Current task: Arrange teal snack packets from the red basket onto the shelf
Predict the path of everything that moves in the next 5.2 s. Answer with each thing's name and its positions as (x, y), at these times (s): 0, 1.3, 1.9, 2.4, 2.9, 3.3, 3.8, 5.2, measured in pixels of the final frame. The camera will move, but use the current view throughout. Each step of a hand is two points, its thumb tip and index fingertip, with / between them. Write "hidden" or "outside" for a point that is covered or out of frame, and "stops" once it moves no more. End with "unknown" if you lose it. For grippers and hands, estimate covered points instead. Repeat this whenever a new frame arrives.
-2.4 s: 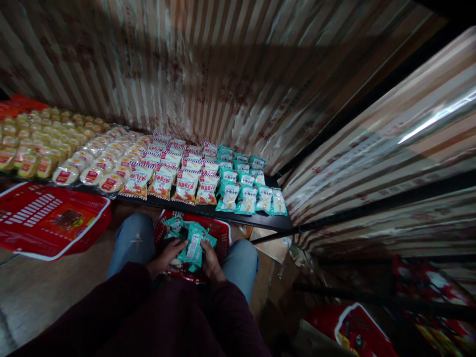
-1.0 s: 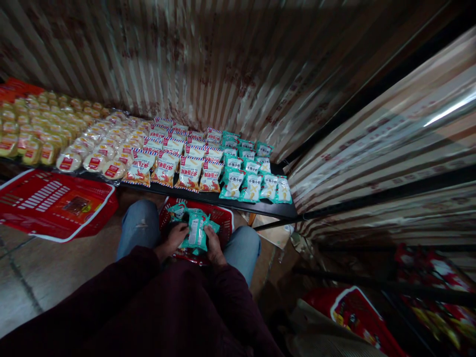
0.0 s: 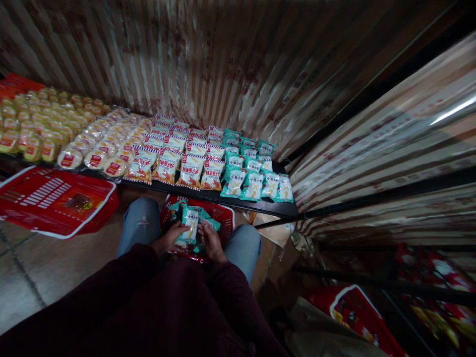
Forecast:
teal snack packet: (189, 225) (201, 227) (208, 220) (210, 215) (205, 215) (197, 211) (202, 214) (225, 206)
left hand: (193, 227)/(191, 223) (194, 233)/(193, 230) (201, 232)/(202, 228) (204, 231)/(205, 226) (203, 221)/(201, 214) (196, 212)/(196, 208) (199, 215)/(197, 208) (223, 190)/(219, 193)
right hand: (205, 225)/(202, 222) (213, 215)/(213, 215) (217, 203)/(216, 204) (220, 196)/(217, 198) (211, 195)/(210, 197) (207, 192)/(205, 194) (209, 196)/(209, 201) (228, 210)/(226, 204)

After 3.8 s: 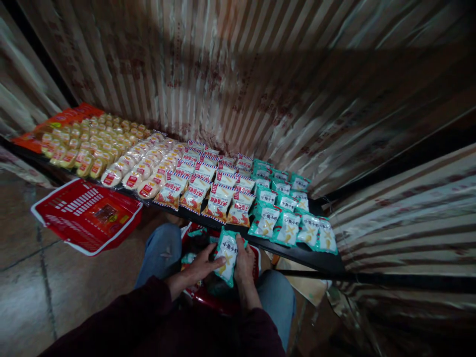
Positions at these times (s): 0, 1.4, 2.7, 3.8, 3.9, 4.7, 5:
teal snack packet: (227, 256) (255, 252) (245, 248) (244, 250) (248, 253) (259, 249) (261, 247)
left hand: (225, 258)/(220, 245) (255, 233)/(248, 234) (246, 251)/(240, 238) (241, 253)/(239, 240) (244, 255)/(242, 241) (254, 258)/(248, 238) (253, 254)/(252, 242)
right hand: (236, 236)/(235, 240) (259, 258)/(255, 247) (244, 261)/(253, 244) (241, 265)/(249, 250) (249, 265)/(254, 252) (262, 266)/(271, 252) (250, 263)/(269, 251)

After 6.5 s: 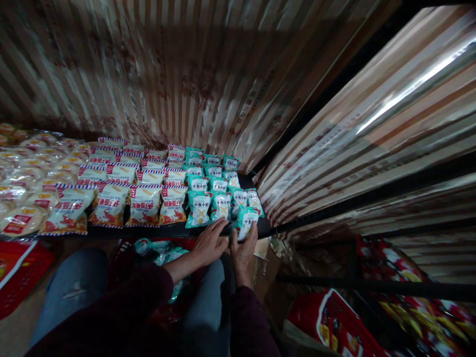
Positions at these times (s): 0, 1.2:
teal snack packet: (247, 222) (240, 207)
left hand: (224, 239)/(229, 222) (203, 225)/(211, 210)
right hand: (235, 230)/(252, 222) (233, 217)/(245, 207)

